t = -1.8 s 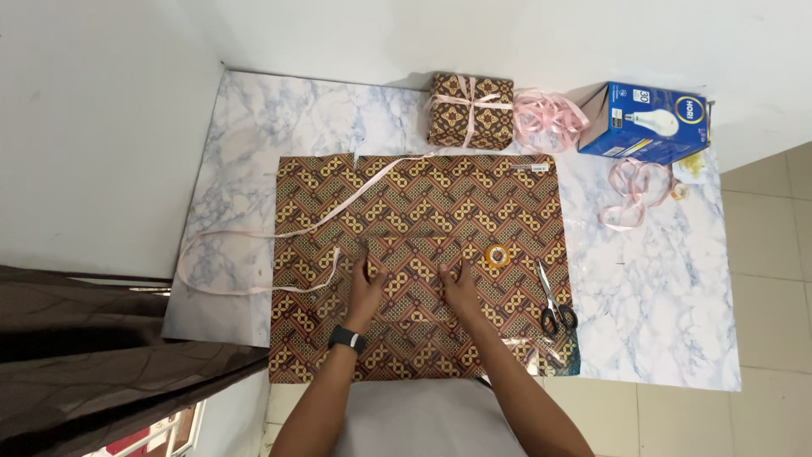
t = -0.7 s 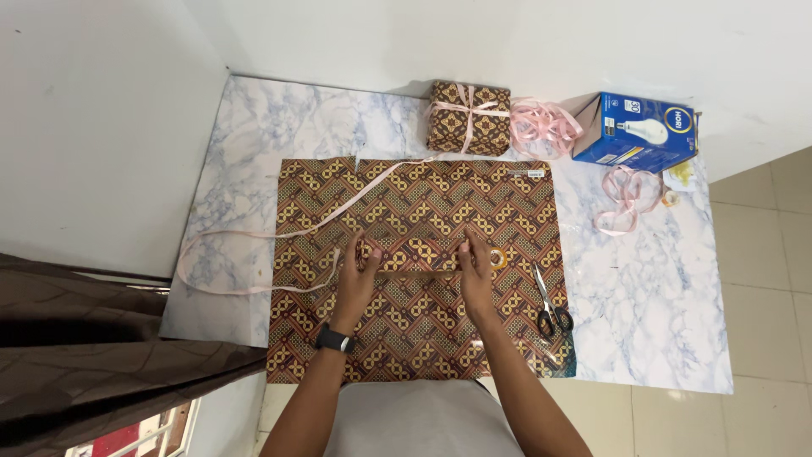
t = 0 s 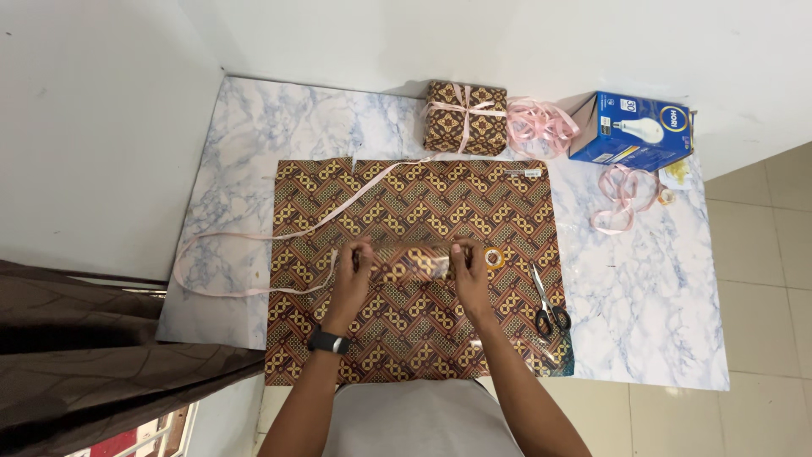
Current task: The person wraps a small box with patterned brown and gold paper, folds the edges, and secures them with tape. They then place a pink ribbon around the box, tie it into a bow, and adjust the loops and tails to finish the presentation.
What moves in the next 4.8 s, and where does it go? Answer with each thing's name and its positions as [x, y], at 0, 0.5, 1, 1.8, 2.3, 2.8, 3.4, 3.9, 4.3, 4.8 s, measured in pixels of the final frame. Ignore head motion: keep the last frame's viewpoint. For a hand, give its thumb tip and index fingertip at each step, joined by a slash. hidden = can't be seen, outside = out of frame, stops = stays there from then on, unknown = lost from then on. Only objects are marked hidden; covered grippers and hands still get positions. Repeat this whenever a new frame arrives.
box wrapped in brown and gold zigzag paper: [411, 267] [409, 285] [406, 286] [411, 287] [411, 259] [414, 273] [407, 257] [408, 273] stops
left hand: [367, 250]/[371, 249] [370, 295]/[367, 271] [365, 294]/[356, 281] [364, 258]/[358, 252] [370, 258]/[354, 232] [371, 262]/[357, 246] [367, 260]/[346, 241] [379, 289]/[354, 273] [381, 279]/[360, 264] [382, 240]/[365, 220]
right hand: [458, 247]/[452, 243] [467, 274]/[466, 270] [457, 280]/[459, 276] [455, 264]/[469, 250] [469, 246]/[473, 222] [462, 252]/[466, 233] [473, 257]/[465, 249] [452, 280]/[464, 268] [446, 277]/[462, 263] [444, 244]/[462, 228]

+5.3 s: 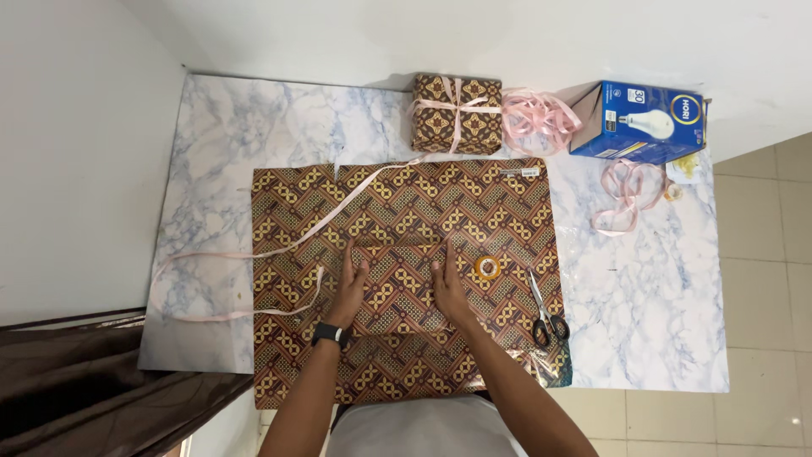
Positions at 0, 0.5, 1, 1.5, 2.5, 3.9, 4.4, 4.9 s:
box wrapped in brown and gold zigzag paper: [400, 288] [400, 292] [434, 280] [417, 293] [422, 280] [414, 286] stops
long pink ribbon: [255, 255] [255, 255] [255, 255] [255, 255] [272, 248] [428, 273] [418, 288] [417, 286]
left hand: [364, 259]/[348, 237] [384, 236]/[372, 216] [419, 241]/[410, 223] [394, 285]/[369, 264] [287, 258]/[281, 245] [340, 282]/[346, 281] [339, 288]/[338, 274] [396, 291]/[394, 288]
right hand: [434, 259]/[450, 236] [447, 270]/[463, 249] [470, 310]/[478, 300] [453, 283]/[464, 258] [452, 274]/[462, 253] [553, 282]/[546, 280] [509, 308]/[513, 291] [437, 289]/[440, 287]

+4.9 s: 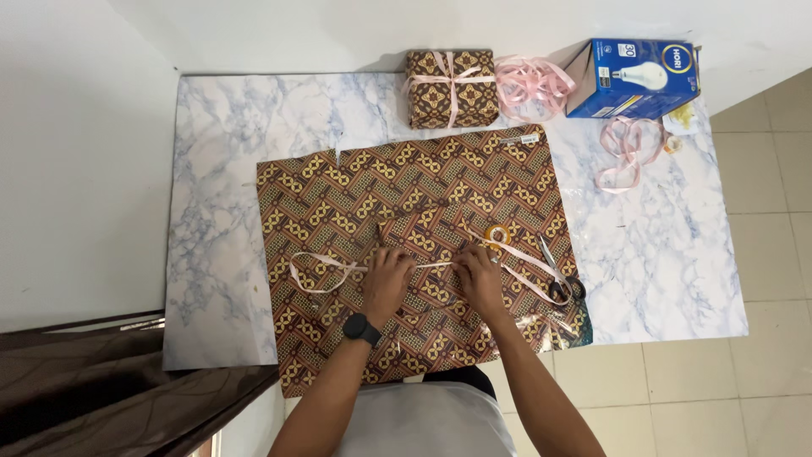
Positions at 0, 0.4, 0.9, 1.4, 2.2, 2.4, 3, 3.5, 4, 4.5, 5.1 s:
box wrapped in brown and gold zigzag paper: [428, 260] [428, 260] [428, 260] [428, 260] [435, 279] [442, 275] [418, 296] [414, 282] [421, 278] [412, 282] [404, 284]
long pink ribbon: [433, 265] [427, 226] [421, 212] [428, 259] [429, 253] [432, 251] [418, 299] [412, 280] [424, 282] [421, 282] [404, 287]
left hand: [415, 270]/[412, 268] [394, 238]/[394, 237] [381, 233]/[384, 238] [385, 276]/[385, 282] [375, 270]/[387, 272] [372, 268]/[386, 281] [392, 256]/[386, 254] [413, 279]/[412, 269] [415, 286]/[425, 268] [423, 299]/[418, 281] [387, 293]/[388, 279]
right hand: [453, 264]/[457, 262] [457, 219]/[460, 221] [462, 200]/[464, 208] [477, 244]/[478, 258] [479, 274]/[476, 269] [475, 292]/[468, 289] [433, 332]/[431, 332] [419, 313]/[418, 311] [426, 283]/[424, 278] [426, 269]/[434, 268] [432, 285]/[435, 292]

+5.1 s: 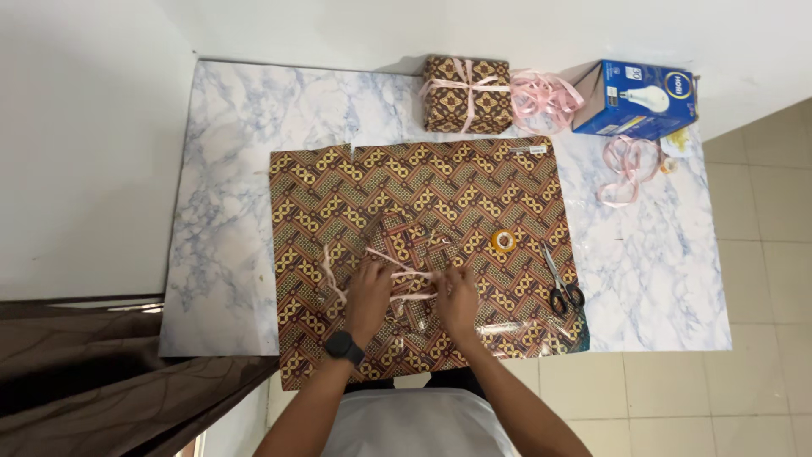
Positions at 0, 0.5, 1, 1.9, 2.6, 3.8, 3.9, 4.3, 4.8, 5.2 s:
box wrapped in brown and gold zigzag paper: [410, 273] [406, 266] [402, 262] [400, 260] [401, 277] [413, 280] stops
long pink ribbon: [412, 274] [411, 276] [409, 270] [405, 258] [405, 271] [417, 282] [418, 282] [422, 283] [423, 278] [414, 285]
left hand: [392, 281]/[393, 267] [387, 303]/[383, 307] [382, 317]/[381, 321] [337, 292]/[349, 286] [383, 239]/[384, 242] [412, 282]/[414, 281] [415, 287]/[417, 285] [404, 295]/[410, 288] [402, 292]/[401, 289] [402, 291]/[401, 284]
right hand: [437, 275]/[439, 284] [435, 233]/[436, 238] [413, 204]/[419, 212] [451, 243]/[441, 247] [430, 318]/[419, 328] [436, 274]/[427, 271] [430, 275]/[421, 273] [419, 282]/[415, 290] [424, 273]/[420, 277] [413, 284]/[413, 281]

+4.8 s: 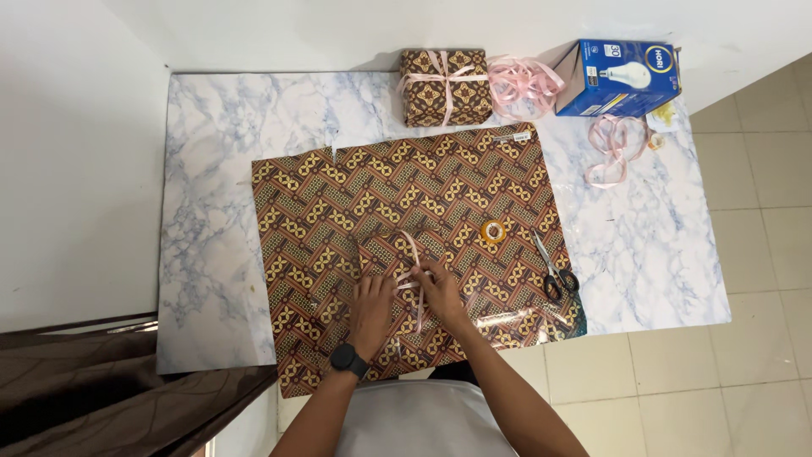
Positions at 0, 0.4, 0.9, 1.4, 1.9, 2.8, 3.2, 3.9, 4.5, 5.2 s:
box wrapped in brown and gold zigzag paper: [403, 282] [403, 284] [403, 282] [400, 281] [399, 280] [396, 279] [399, 282] [400, 280] [400, 277] [379, 264]
long pink ribbon: [414, 275] [405, 283] [404, 280] [403, 281] [403, 277] [409, 279] [407, 283] [408, 281] [411, 277] [379, 264]
left hand: [394, 291]/[392, 288] [393, 291]/[393, 283] [399, 295]/[393, 286] [393, 291]/[394, 286] [396, 300]/[397, 279] [401, 288]/[400, 286] [401, 288]/[400, 287] [402, 290]/[401, 286] [400, 294]/[403, 283] [373, 272]/[369, 266]
right hand: [414, 270]/[410, 274] [404, 283]/[404, 279] [400, 279]/[406, 285] [407, 263]/[404, 274] [404, 266]/[396, 264] [427, 263]/[425, 268] [417, 299]/[416, 298] [416, 283]/[409, 265] [411, 214]/[413, 210] [423, 222]/[422, 227]

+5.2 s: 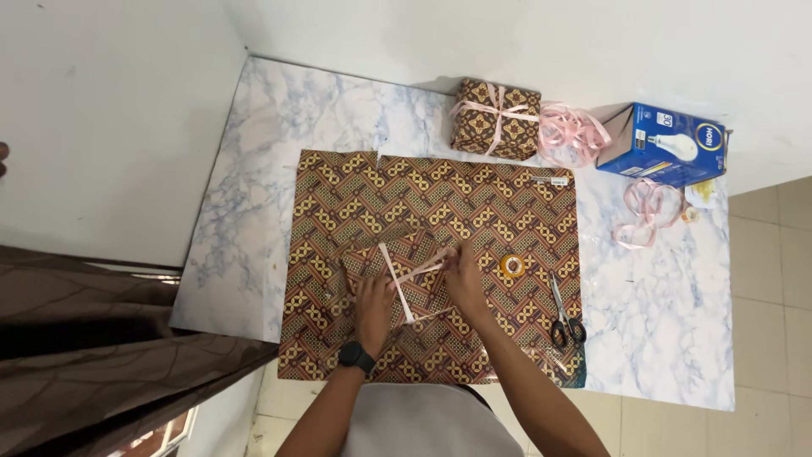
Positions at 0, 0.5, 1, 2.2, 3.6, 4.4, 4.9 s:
box wrapped in brown and gold zigzag paper: [400, 279] [397, 281] [394, 282] [407, 288] [402, 287] [409, 270] [422, 278]
long pink ribbon: [400, 279] [396, 279] [396, 279] [412, 285] [415, 283] [414, 278] [422, 283]
left hand: [392, 286]/[389, 279] [392, 284]/[395, 276] [390, 273]/[387, 276] [401, 287]/[403, 281] [410, 280]/[406, 280] [414, 281]/[415, 282] [416, 289]/[418, 286]
right hand: [451, 249]/[450, 253] [384, 316]/[386, 314] [399, 330]/[401, 334] [447, 249]/[445, 253] [444, 253]/[442, 256] [433, 299]/[431, 301] [453, 246]/[452, 252]

